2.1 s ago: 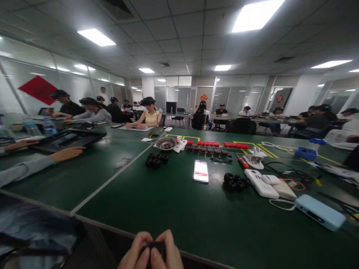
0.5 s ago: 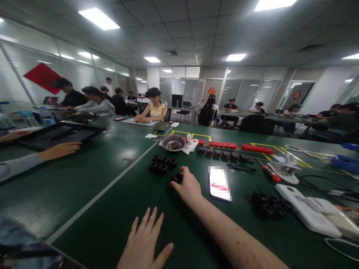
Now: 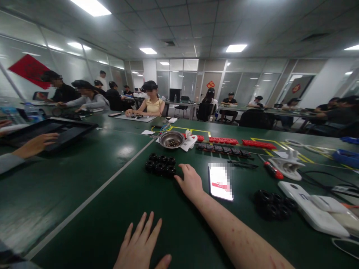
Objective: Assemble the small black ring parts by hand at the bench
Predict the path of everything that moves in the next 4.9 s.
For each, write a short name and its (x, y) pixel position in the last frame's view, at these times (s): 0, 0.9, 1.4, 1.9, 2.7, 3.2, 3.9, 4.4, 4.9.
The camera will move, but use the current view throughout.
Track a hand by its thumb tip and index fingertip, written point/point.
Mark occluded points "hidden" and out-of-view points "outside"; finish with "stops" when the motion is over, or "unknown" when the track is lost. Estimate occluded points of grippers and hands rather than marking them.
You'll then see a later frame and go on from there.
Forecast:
black plastic ring part: (262, 198) (260, 193) (255, 235) (231, 206) (223, 229) (224, 212) (223, 219) (216, 211) (223, 220)
right hand: (176, 176)/(178, 167) (259, 194)/(262, 188) (257, 259)/(250, 235) (246, 197)/(229, 204) (226, 237)/(221, 217) (219, 218)/(220, 211) (223, 233)/(220, 209) (232, 227)/(223, 203) (228, 230)/(219, 203)

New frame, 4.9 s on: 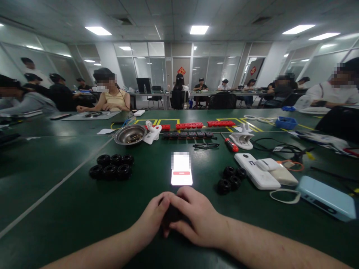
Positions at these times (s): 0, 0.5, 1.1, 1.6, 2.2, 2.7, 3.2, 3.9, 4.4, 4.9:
black plastic ring part: (172, 214) (171, 202) (173, 198) (173, 196) (171, 199) (171, 205) (172, 202) (172, 203) (173, 202) (171, 206)
left hand: (169, 193)/(179, 201) (169, 190)/(173, 194) (169, 190)/(173, 193) (170, 188)/(174, 192) (168, 184)/(175, 194) (168, 187)/(175, 194) (168, 188)/(175, 193) (172, 189)/(175, 191) (171, 187)/(176, 191) (170, 186)/(177, 190)
right hand: (171, 225)/(165, 196) (174, 214)/(169, 191) (174, 210)/(176, 204) (177, 204)/(180, 203) (177, 208)/(169, 191) (172, 215)/(168, 194) (174, 212)/(170, 194) (176, 216)/(170, 190) (177, 215)/(170, 189) (174, 217)/(167, 194)

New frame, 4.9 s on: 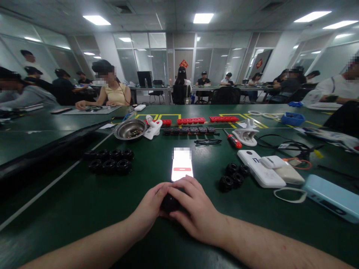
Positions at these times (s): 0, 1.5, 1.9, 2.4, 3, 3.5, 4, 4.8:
black plastic ring part: (171, 203) (172, 197) stops
right hand: (173, 214)/(166, 190) (172, 212)/(170, 188) (170, 211)/(177, 190) (172, 207)/(176, 185) (173, 205)/(177, 186) (174, 204)/(174, 185) (173, 206)/(173, 185) (173, 202)/(173, 189)

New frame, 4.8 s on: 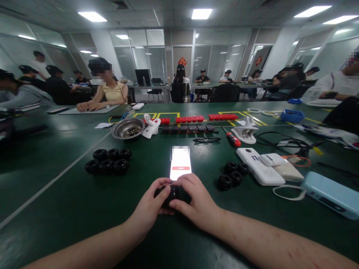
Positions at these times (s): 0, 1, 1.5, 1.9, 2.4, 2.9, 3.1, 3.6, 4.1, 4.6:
left hand: (170, 184)/(171, 183) (167, 183)/(170, 183) (166, 182)/(169, 182) (166, 182)/(169, 182) (167, 182)/(170, 183) (166, 182)/(170, 183) (166, 183)/(169, 183) (164, 181)/(168, 181) stops
right hand: (171, 202)/(171, 188) (172, 203)/(172, 188) (172, 202)/(171, 185) (171, 204)/(172, 182) (171, 209)/(169, 184) (172, 211)/(166, 191) (170, 209)/(172, 185) (169, 211)/(172, 186) (171, 210)/(171, 184) (172, 208)/(172, 182)

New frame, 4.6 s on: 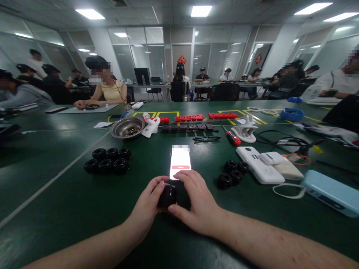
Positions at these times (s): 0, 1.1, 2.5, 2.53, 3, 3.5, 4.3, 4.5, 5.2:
right hand: (172, 207)/(172, 181) (171, 210)/(170, 185) (171, 208)/(165, 189) (172, 208)/(166, 188) (170, 207)/(169, 189) (171, 207)/(168, 189) (170, 208)/(173, 186) (170, 207)/(171, 189) (171, 211)/(166, 187)

